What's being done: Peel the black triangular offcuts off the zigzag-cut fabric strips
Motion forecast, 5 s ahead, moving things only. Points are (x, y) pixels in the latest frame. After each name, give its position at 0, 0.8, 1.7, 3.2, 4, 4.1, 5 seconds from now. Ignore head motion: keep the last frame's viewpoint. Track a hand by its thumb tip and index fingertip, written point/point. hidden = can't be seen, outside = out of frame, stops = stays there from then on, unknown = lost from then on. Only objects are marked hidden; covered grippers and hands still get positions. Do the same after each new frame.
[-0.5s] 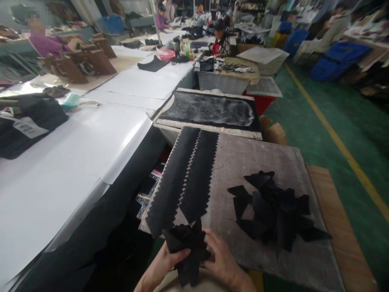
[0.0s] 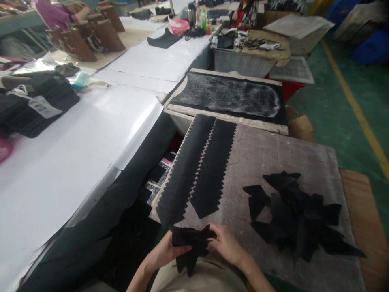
bunch of black fabric triangles: (191, 244) (182, 239) (185, 238) (189, 228) (191, 226) stops
left hand: (191, 247)/(193, 233) (184, 238)/(186, 226) (187, 237)/(189, 228) (191, 227)/(195, 221) (194, 226)/(198, 222) (193, 227)/(198, 221) (192, 225)/(197, 211)
right hand: (207, 238)/(206, 238) (207, 211)/(207, 211) (210, 209)/(210, 211) (209, 209)/(209, 210) (210, 209)/(209, 215) (210, 209)/(210, 215) (213, 210)/(215, 217)

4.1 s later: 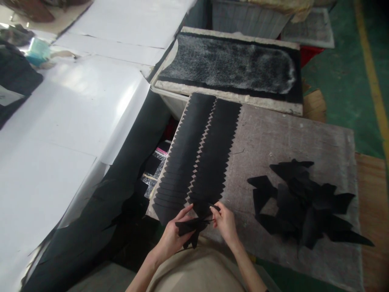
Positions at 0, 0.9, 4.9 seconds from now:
left hand: (194, 229)/(199, 222) (193, 227)/(197, 210) (193, 224)/(195, 210)

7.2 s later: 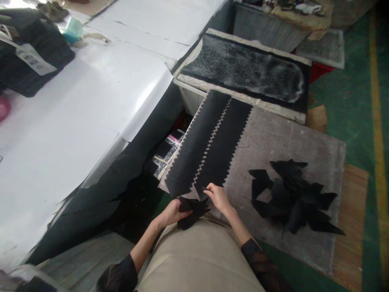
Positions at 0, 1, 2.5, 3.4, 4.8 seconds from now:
bunch of black fabric triangles: (191, 212) (194, 205) (193, 203) (194, 204) (189, 213)
left hand: (192, 212)/(195, 207) (195, 206)/(198, 189) (198, 200)/(199, 197) (198, 204)/(197, 196) (191, 210)/(197, 206)
right hand: (205, 191)/(206, 191) (205, 190)/(206, 192) (204, 195)/(204, 192) (207, 196)/(211, 195) (208, 202)/(206, 202)

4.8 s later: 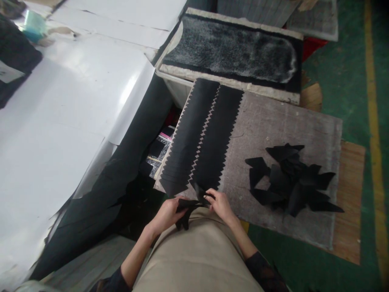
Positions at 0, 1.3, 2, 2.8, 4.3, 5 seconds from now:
bunch of black fabric triangles: (186, 211) (186, 211) (182, 210) (187, 210) (187, 204) (189, 200)
left hand: (188, 208)/(194, 203) (186, 209)/(193, 201) (183, 210)/(189, 200) (186, 207)/(194, 203) (188, 202)/(190, 197) (191, 198)/(191, 197)
right hand: (205, 197)/(203, 197) (205, 192)/(207, 191) (198, 192)/(195, 191) (199, 190)/(201, 189) (218, 193)/(221, 195) (202, 195)/(206, 196)

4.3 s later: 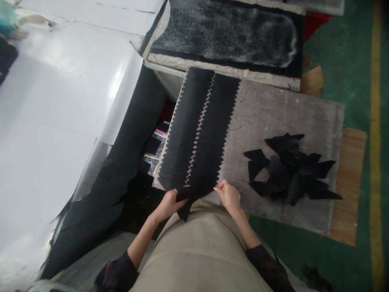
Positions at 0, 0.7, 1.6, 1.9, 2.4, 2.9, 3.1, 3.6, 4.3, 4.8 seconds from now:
bunch of black fabric triangles: (186, 201) (187, 197) (179, 196) (158, 196) (174, 208) (185, 209) stops
black fabric triangle: hidden hidden (202, 185) (192, 198) (194, 196) (195, 195) stops
left hand: (187, 199)/(189, 194) (189, 195)/(189, 194) (179, 195)/(178, 196) (161, 197)/(160, 199) (176, 207)/(174, 209) (186, 209)/(190, 205) stops
right hand: (216, 187)/(220, 189) (201, 192)/(204, 192) (207, 193)/(206, 194) (198, 197)/(196, 200) (200, 193)/(201, 194) (201, 193)/(202, 194) (201, 192)/(202, 194) stops

